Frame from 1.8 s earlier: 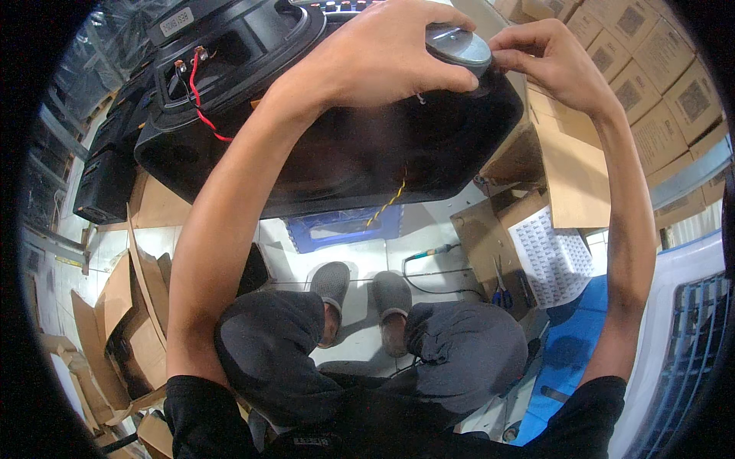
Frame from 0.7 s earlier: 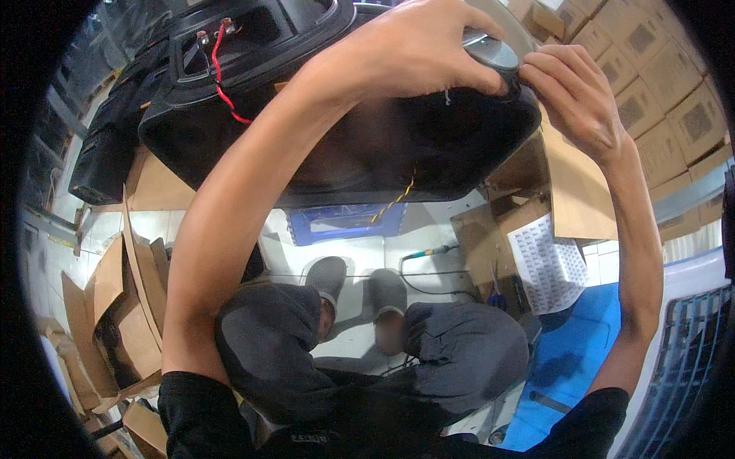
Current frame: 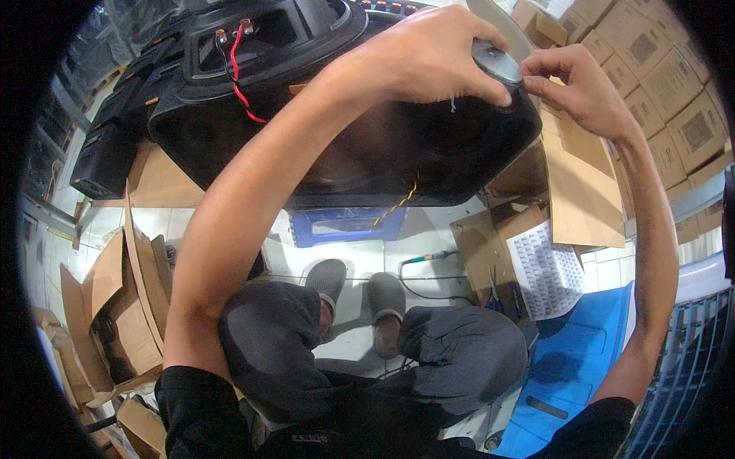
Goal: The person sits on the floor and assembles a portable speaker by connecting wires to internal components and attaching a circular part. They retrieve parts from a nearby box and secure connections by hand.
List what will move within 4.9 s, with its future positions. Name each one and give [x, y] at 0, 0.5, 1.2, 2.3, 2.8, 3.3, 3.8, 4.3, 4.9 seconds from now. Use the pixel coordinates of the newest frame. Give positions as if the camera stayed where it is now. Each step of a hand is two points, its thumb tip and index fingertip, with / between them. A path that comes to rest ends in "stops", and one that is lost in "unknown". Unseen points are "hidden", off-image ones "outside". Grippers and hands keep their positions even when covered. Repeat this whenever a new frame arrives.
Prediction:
left hand: [517, 103]/[506, 51] [508, 100]/[494, 53] [509, 98]/[499, 52] [506, 98]/[494, 53] [511, 96]/[496, 66] [513, 96]/[498, 62] [495, 99]/[491, 53] [479, 35]/[471, 7] unknown
right hand: [522, 83]/[521, 82] [516, 73]/[527, 87] [534, 66]/[531, 75] [522, 86]/[536, 103] [527, 82]/[520, 78] [527, 88]/[524, 75] [545, 79]/[538, 70] [504, 319]/[501, 307] [495, 326]/[482, 321]

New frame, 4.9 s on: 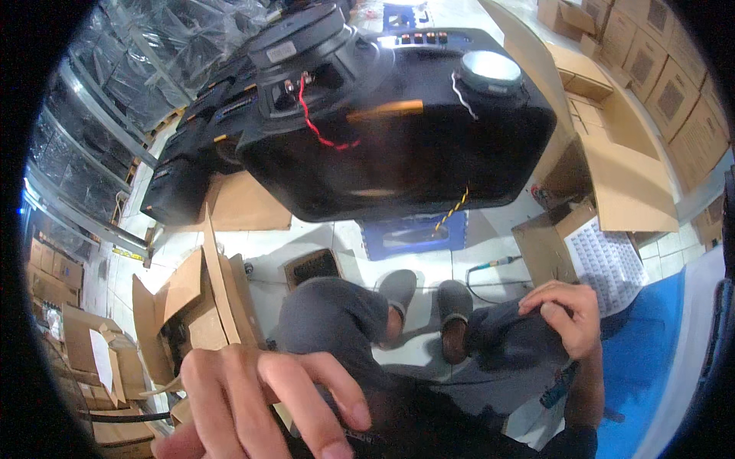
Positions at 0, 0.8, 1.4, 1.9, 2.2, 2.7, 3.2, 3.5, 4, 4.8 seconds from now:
round black tweeter: hidden hidden hidden hidden hidden hidden hidden hidden [229, 449] [151, 456]
taped cardboard sleeve: hidden hidden hidden hidden hidden hidden [223, 456] [226, 454] [225, 456] [150, 454]
right hand: [541, 308]/[530, 305] [582, 283]/[565, 277] [495, 266]/[489, 259] [461, 265]/[458, 261] [438, 262]/[436, 259] [402, 271]/[406, 267] [360, 274]/[368, 270] [340, 265]/[352, 262] [347, 247]/[361, 245] [630, 239]/[623, 244]

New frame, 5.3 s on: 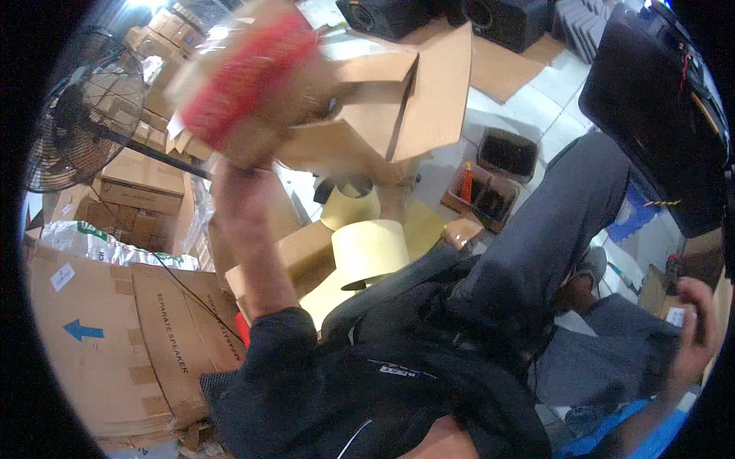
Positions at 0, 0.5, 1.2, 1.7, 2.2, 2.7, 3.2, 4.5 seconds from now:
round black tweeter: [262, 237] [569, 302] hidden hidden hidden hidden hidden [565, 386]
taped cardboard sleeve: [253, 83] [565, 278] [598, 321] [564, 347] [557, 351] [559, 351] [558, 355] [537, 357]
left hand: [230, 142]/[239, 123] [550, 231]/[563, 217] [546, 308]/[571, 306] [552, 350]/[571, 333] [558, 345]/[556, 339] [557, 350]/[553, 347] [556, 352]/[552, 349] [566, 359]/[560, 348]
right hand: [688, 303]/[688, 287] [623, 330]/[640, 310] [607, 345]/[592, 335] [560, 357]/[555, 361] [555, 353]/[555, 354] [564, 358]/[557, 364] [567, 375]/[557, 377] [557, 404]/[574, 378]

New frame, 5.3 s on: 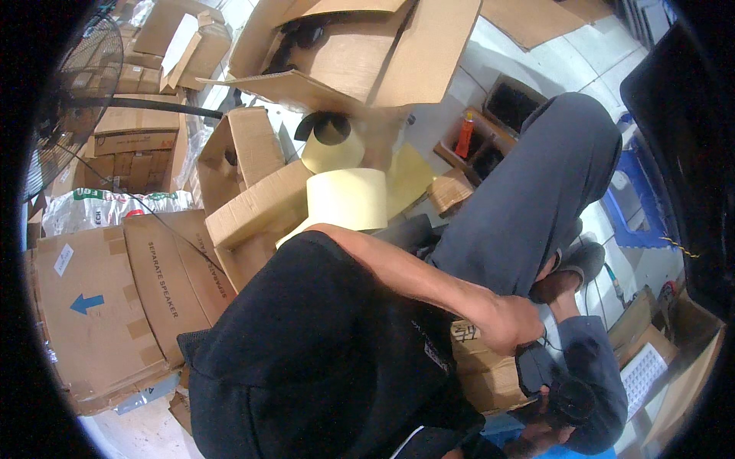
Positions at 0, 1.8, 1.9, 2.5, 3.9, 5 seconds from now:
round black tweeter: [570, 402] [571, 400] [572, 400] [582, 394] [597, 373] [635, 353]
taped cardboard sleeve: [488, 367] [466, 364] [466, 364] [464, 320] [420, 150] hidden
left hand: [496, 345]/[512, 336] [451, 334]/[483, 328] [450, 335]/[485, 330] [463, 313]/[497, 310] [410, 157]/[413, 151] [432, 157]/[430, 121]
right hand: [571, 406]/[582, 386] [574, 422]/[578, 394] [574, 422]/[578, 394] [582, 415]/[587, 385] [602, 395]/[601, 369] [616, 372]/[647, 357]

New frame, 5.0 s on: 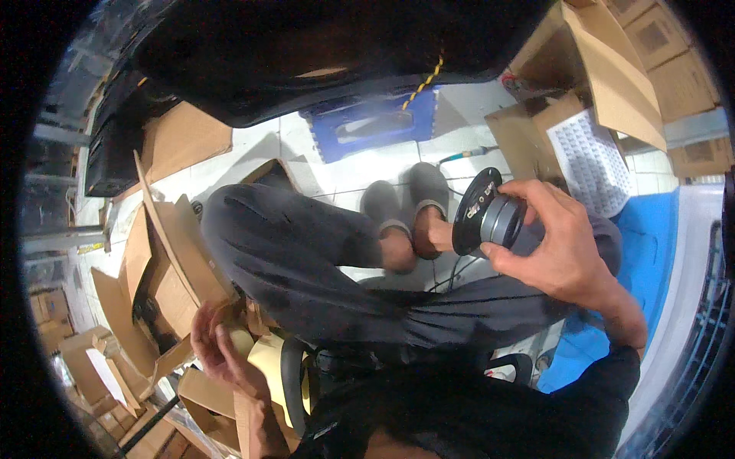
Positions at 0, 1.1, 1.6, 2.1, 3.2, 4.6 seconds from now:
round black tweeter: [488, 216] [439, 237] [451, 256] [440, 243] [443, 235] [337, 53]
left hand: [229, 331]/[210, 313] [432, 254]/[439, 198] [439, 255]/[447, 211] [419, 223]/[445, 213] [433, 240]/[440, 210] [339, 222]/[384, 190]
right hand: [494, 252]/[506, 195] [444, 248]/[438, 226] [448, 248]/[452, 234] [450, 241]/[444, 217] [468, 278]/[450, 251] [344, 58]/[322, 42]

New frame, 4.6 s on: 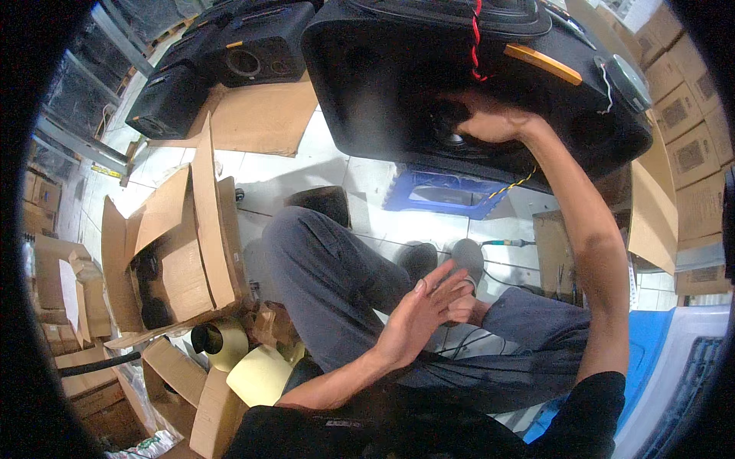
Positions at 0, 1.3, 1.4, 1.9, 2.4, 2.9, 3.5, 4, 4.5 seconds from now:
round black tweeter: [449, 120] [422, 123] [422, 123] [422, 123] [422, 123] [422, 123] [422, 123] hidden hidden
left hand: [420, 280]/[455, 262] [517, 201]/[509, 197] [518, 202]/[511, 199] [519, 200]/[511, 202] [517, 189]/[511, 194] [521, 186]/[516, 194] [510, 185]/[509, 193] [513, 194]/[508, 203] [460, 126]/[440, 115]
right hand: [456, 130]/[437, 104] [524, 226]/[523, 224] [525, 226]/[525, 223] [524, 226]/[521, 226] [524, 235]/[528, 224] [542, 214]/[543, 209] [533, 218]/[535, 217] [540, 218]/[539, 223] [537, 223]/[535, 226]

